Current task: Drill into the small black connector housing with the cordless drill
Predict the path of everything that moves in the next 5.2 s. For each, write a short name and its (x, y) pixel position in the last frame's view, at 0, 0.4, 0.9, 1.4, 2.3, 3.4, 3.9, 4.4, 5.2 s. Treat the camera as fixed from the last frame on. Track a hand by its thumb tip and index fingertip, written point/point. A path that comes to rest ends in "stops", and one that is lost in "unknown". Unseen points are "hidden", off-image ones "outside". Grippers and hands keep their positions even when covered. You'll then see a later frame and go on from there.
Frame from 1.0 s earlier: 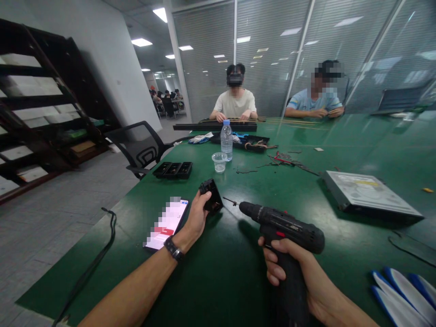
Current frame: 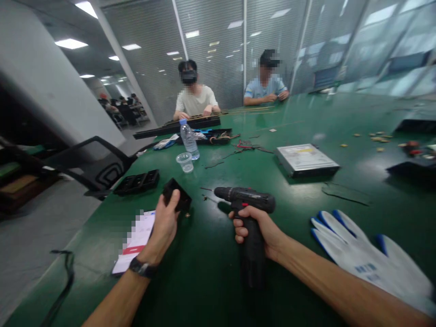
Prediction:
black cordless drill: (249, 213) (248, 213) (249, 213) (254, 210) (256, 209) (256, 209) (258, 208) (268, 203) (263, 204)
small black connector housing: (179, 201) (173, 203) (186, 197) (204, 183) (194, 193) (200, 188) (199, 180) (213, 176) (199, 188)
right hand: (238, 215)/(235, 215) (239, 213)/(234, 215) (239, 213)/(234, 214) (245, 205)/(241, 207) (244, 207)/(241, 206) (244, 206)/(241, 205) (246, 204)/(244, 203) (255, 199)/(255, 196) (254, 201)/(252, 195)

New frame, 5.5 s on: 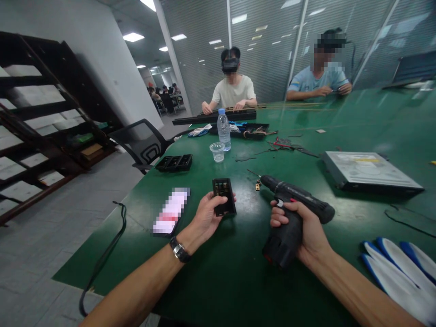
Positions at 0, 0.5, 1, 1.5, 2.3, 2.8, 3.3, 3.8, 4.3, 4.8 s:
black cordless drill: (292, 209) (287, 213) (284, 219) (278, 223) (269, 233) (270, 233) (270, 233) (270, 232) (271, 235) (271, 236)
small black connector housing: (223, 196) (215, 192) (207, 190) (204, 188) (201, 187) (203, 187) stops
left hand: (227, 198)/(225, 192) (225, 194)/(218, 186) (220, 189)/(213, 186) (215, 185)/(210, 184) (214, 183)/(209, 184) (218, 187)/(212, 184) stops
right hand: (282, 205)/(278, 200) (276, 209)/(272, 207) (272, 217)/(264, 215) (265, 227)/(256, 228) (256, 241)/(247, 245) (256, 243)/(247, 247) (255, 243)/(246, 247) (256, 240)/(246, 244) (254, 242)/(246, 248) (254, 243)/(247, 254)

